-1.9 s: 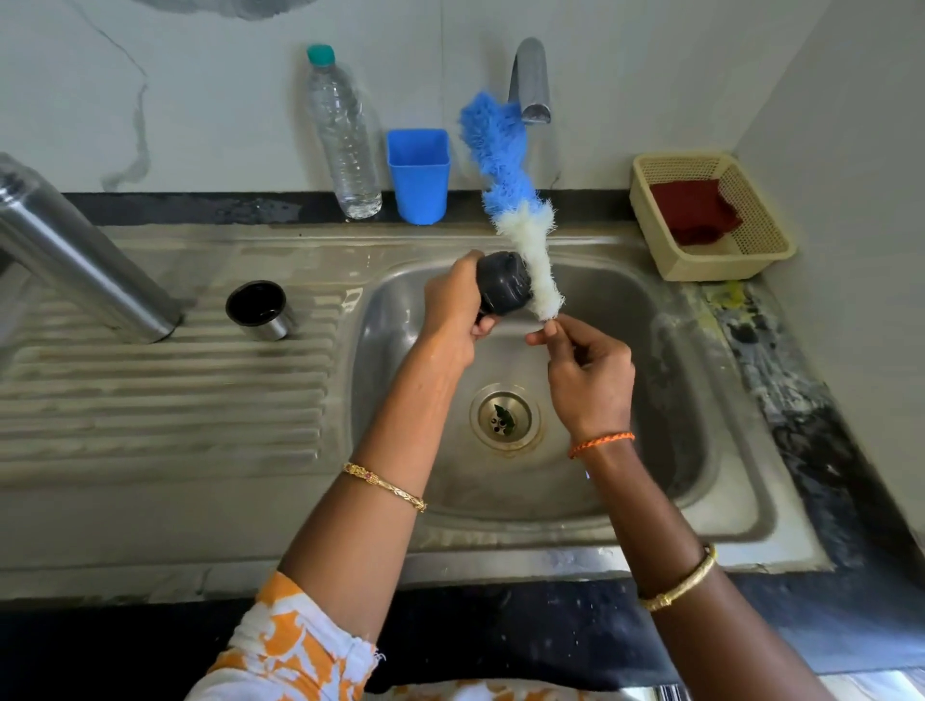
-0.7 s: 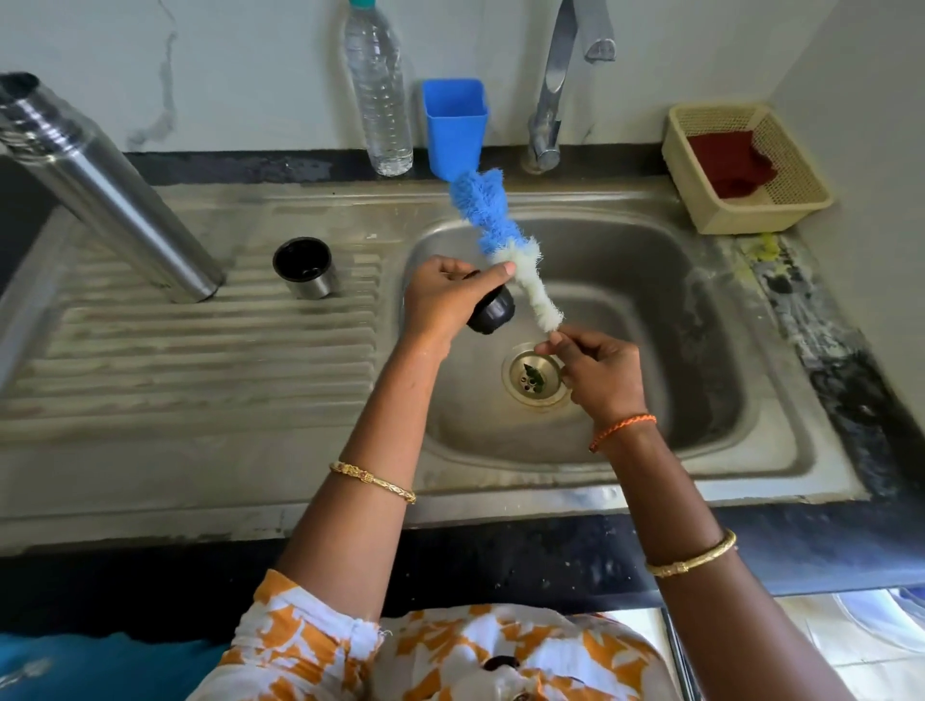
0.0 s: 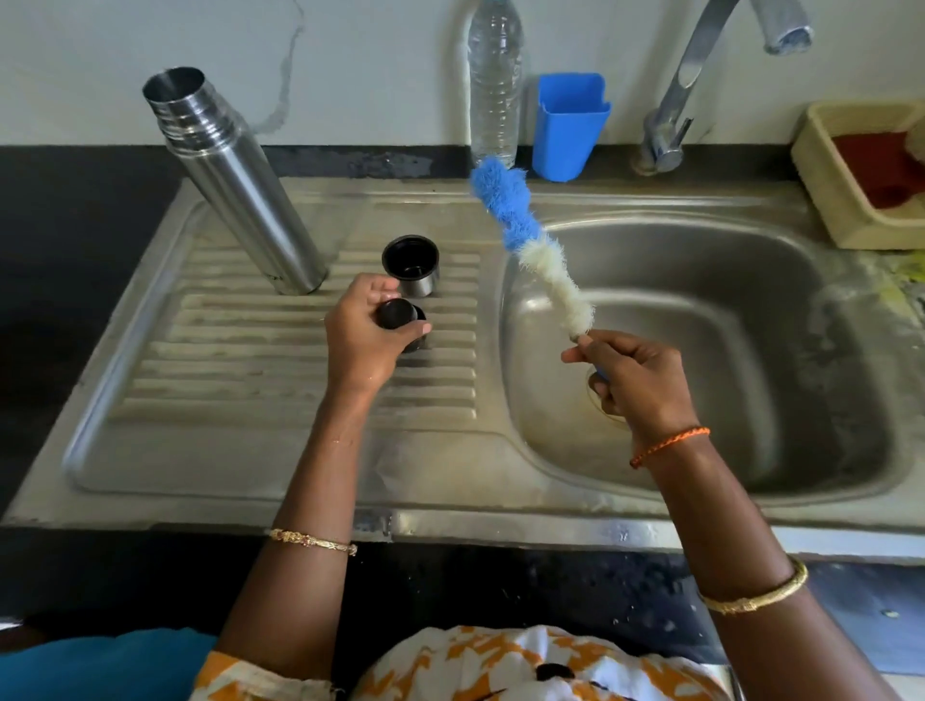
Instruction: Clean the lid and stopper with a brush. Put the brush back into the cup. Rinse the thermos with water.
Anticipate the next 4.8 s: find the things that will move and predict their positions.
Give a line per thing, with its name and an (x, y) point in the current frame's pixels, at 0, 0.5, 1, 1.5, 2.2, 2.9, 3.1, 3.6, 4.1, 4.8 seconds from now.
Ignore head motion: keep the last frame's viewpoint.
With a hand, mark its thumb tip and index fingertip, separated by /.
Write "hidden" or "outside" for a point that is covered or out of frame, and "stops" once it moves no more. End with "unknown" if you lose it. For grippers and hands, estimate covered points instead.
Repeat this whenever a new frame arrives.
blue and white bottle brush: (565, 296) (563, 297) (621, 325) (696, 251) (674, 2) (612, 37) (614, 35) (611, 35) (633, 6) (633, 6)
left hand: (429, 324)/(396, 288) (439, 321)/(394, 288) (501, 314)/(487, 290) (558, 249)/(557, 236) (581, 144)/(543, 133) (576, 140)/(549, 126) (577, 141)/(549, 127) (552, 133)/(536, 112) (464, 156)/(462, 139) (233, 211)/(207, 173)
right hand: (585, 336)/(572, 340) (582, 343)/(570, 347) (646, 384)/(630, 379) (746, 298)/(730, 297) outside outside outside outside (491, 102)/(486, 111) (248, 243)/(264, 173)

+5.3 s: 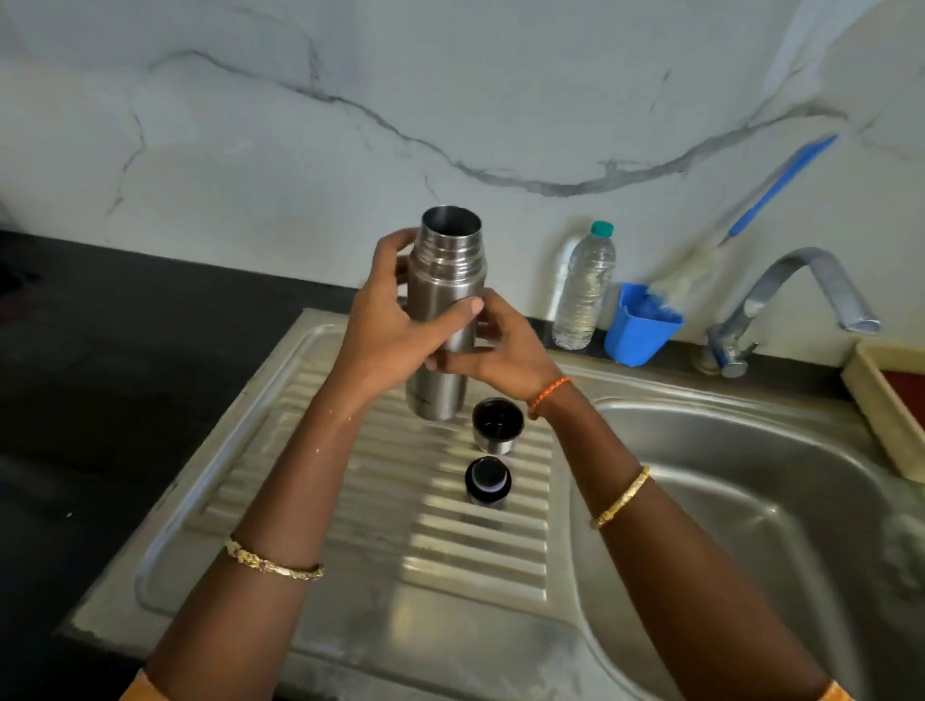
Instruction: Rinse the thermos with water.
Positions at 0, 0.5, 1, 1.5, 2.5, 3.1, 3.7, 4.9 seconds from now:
steel thermos flask: (442, 315) (715, 442) (741, 462) (763, 469) (764, 483) (791, 501) (758, 494) (751, 481)
left hand: (477, 301)/(426, 228) (717, 392)/(694, 389) (747, 402)/(720, 403) (759, 404)/(734, 414) (741, 416)/(737, 431) (770, 406)/(753, 406) (798, 410)/(777, 394) (752, 428)/(747, 455)
right hand: (427, 364)/(448, 301) (701, 486)/(712, 407) (791, 372)/(774, 380) (752, 335)/(728, 363) (744, 401)/(739, 394) (736, 465)/(727, 418) (718, 469)/(725, 442) (749, 393)/(747, 383)

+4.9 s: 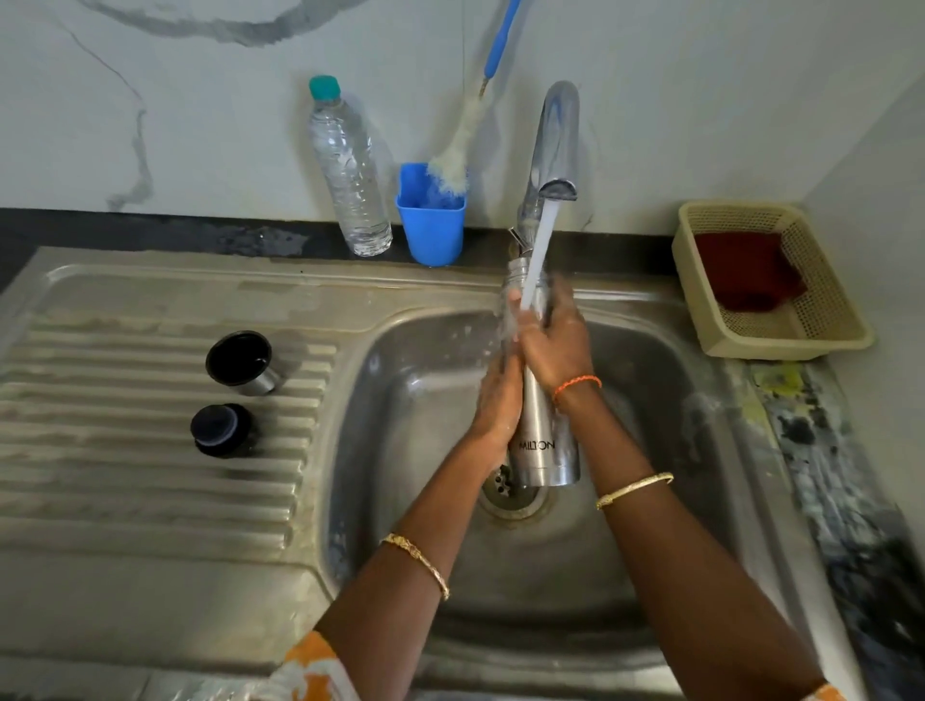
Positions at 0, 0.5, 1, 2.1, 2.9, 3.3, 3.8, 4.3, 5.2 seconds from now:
steel thermos flask: (535, 383) (524, 387) (521, 356) (532, 284) (502, 266) (526, 343) (522, 344) (507, 351) (513, 364)
left hand: (518, 328)/(539, 354) (502, 335)/(539, 339) (503, 304)/(549, 341) (496, 345)/(523, 334) (498, 292)/(528, 303) (509, 301)/(553, 334) (499, 314)/(557, 355) (483, 316)/(552, 346) (528, 410)/(529, 400)
right hand: (515, 287)/(530, 273) (505, 303)/(522, 259) (496, 253)/(529, 226) (486, 373)/(516, 310) (482, 311)/(502, 252) (514, 239)/(540, 190) (500, 259)/(561, 200) (515, 239)/(535, 213) (494, 254)/(500, 255)

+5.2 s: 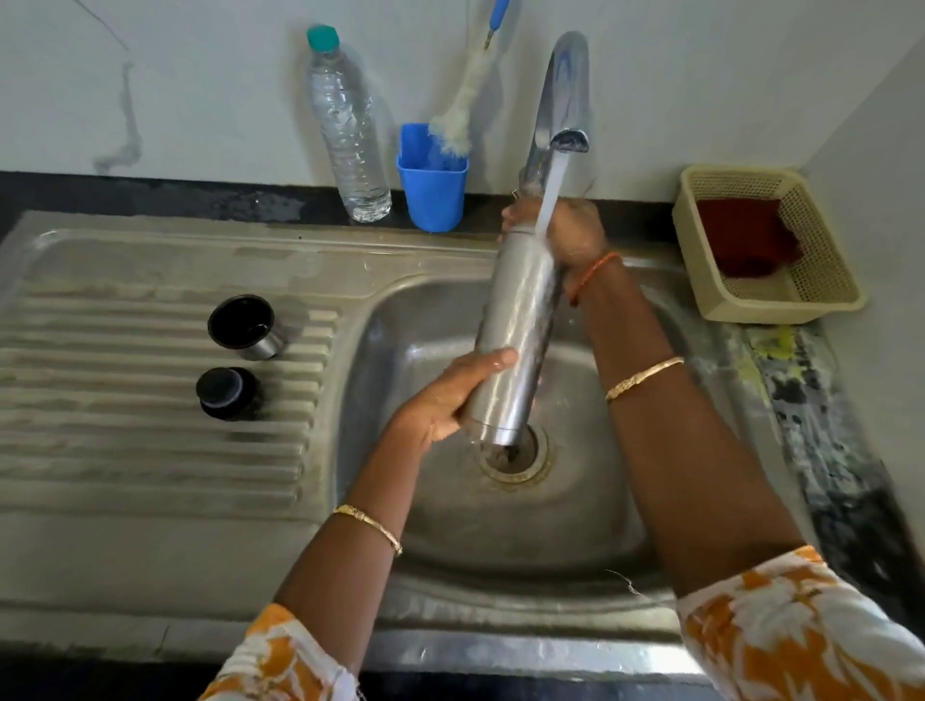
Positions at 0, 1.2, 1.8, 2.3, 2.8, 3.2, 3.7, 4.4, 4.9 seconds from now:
steel thermos flask: (517, 325) (551, 336) (521, 353) (521, 348) (520, 323) (523, 348) (504, 326) (512, 329) (547, 332)
left hand: (534, 369)/(532, 362) (579, 307)/(532, 241) (571, 315)/(550, 274) (558, 344)/(541, 289) (506, 270)/(458, 247) (444, 330)/(458, 341) (547, 334)/(504, 285) (549, 341)/(519, 290) (574, 365)/(559, 302)
right hand: (499, 214)/(506, 215) (574, 366)/(545, 368) (512, 238)/(513, 254) (499, 194)/(503, 218) (544, 291)/(523, 324) (585, 299)/(615, 302) (475, 269)/(486, 251) (526, 189)/(546, 212) (523, 329)/(560, 275)

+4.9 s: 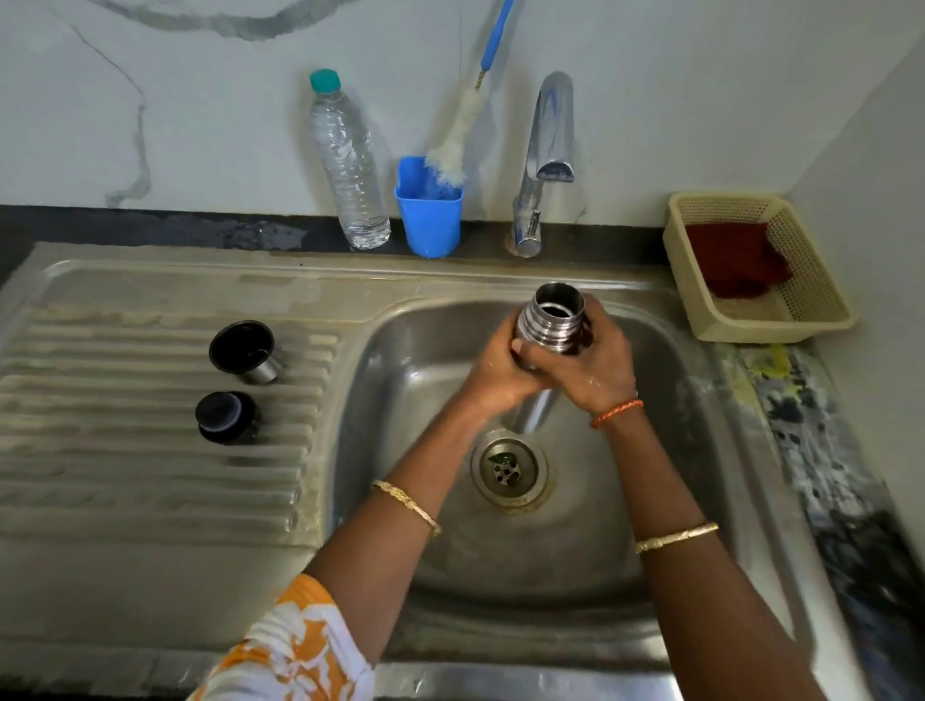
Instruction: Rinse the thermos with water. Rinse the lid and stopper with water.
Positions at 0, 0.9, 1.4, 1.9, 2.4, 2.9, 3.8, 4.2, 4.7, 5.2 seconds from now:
steel thermos flask: (542, 354) (535, 402) (537, 401) (480, 391) (382, 288) (113, 183) (84, 263) (83, 261) (80, 272) (80, 272)
left hand: (569, 387)/(553, 324) (577, 417)/(525, 334) (543, 376)/(520, 334) (453, 341)/(423, 364) (372, 349)/(375, 292) (120, 250)/(108, 193) (128, 302)/(76, 260) (130, 309)/(82, 274) (127, 327)/(107, 303) (232, 340)/(243, 340)
right hand: (517, 351)/(553, 298) (557, 414)/(522, 423) (537, 412)/(512, 426) (525, 375)/(523, 392) (349, 175)/(435, 142) outside/(63, 59) outside/(6, 182) outside/(26, 201) (222, 303)/(202, 292) (277, 356)/(270, 342)

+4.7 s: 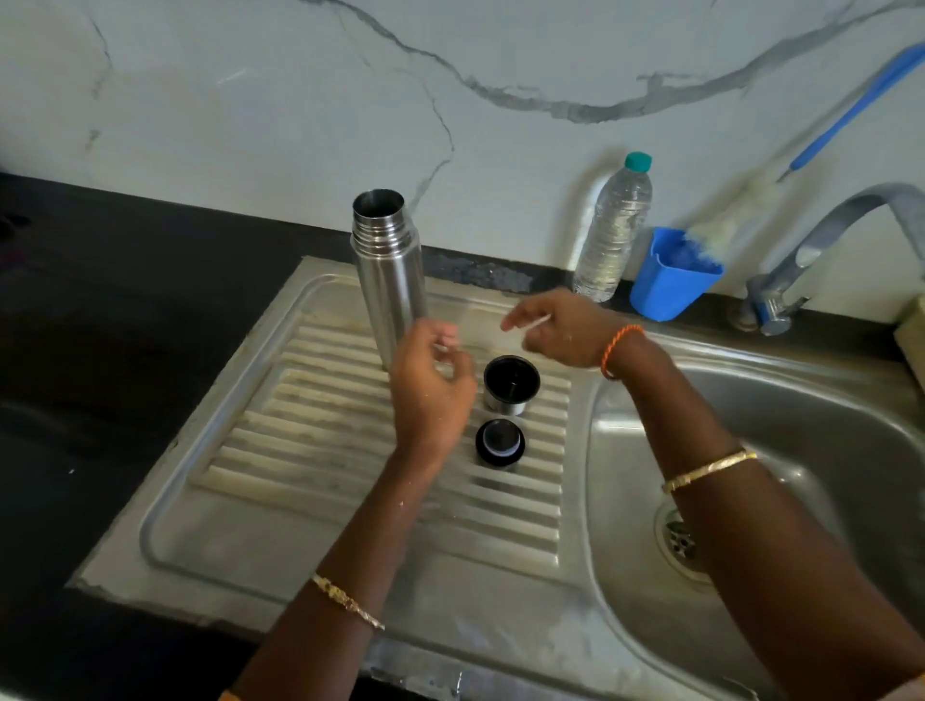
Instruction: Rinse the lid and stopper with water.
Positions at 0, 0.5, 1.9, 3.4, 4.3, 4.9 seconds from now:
steel cup-shaped thermos lid: (510, 384) (527, 375) (776, 396) (767, 395) (763, 391) (753, 388)
left hand: (457, 351)/(453, 329) (526, 375)/(524, 375) (773, 383)/(774, 385) (788, 379)/(813, 390) (733, 363)/(746, 368) (732, 361)/(775, 378)
right hand: (529, 342)/(505, 329) (551, 396)/(543, 381) (809, 366)/(814, 360) (773, 417)/(769, 387) (803, 377)/(794, 377) (802, 415)/(789, 406)

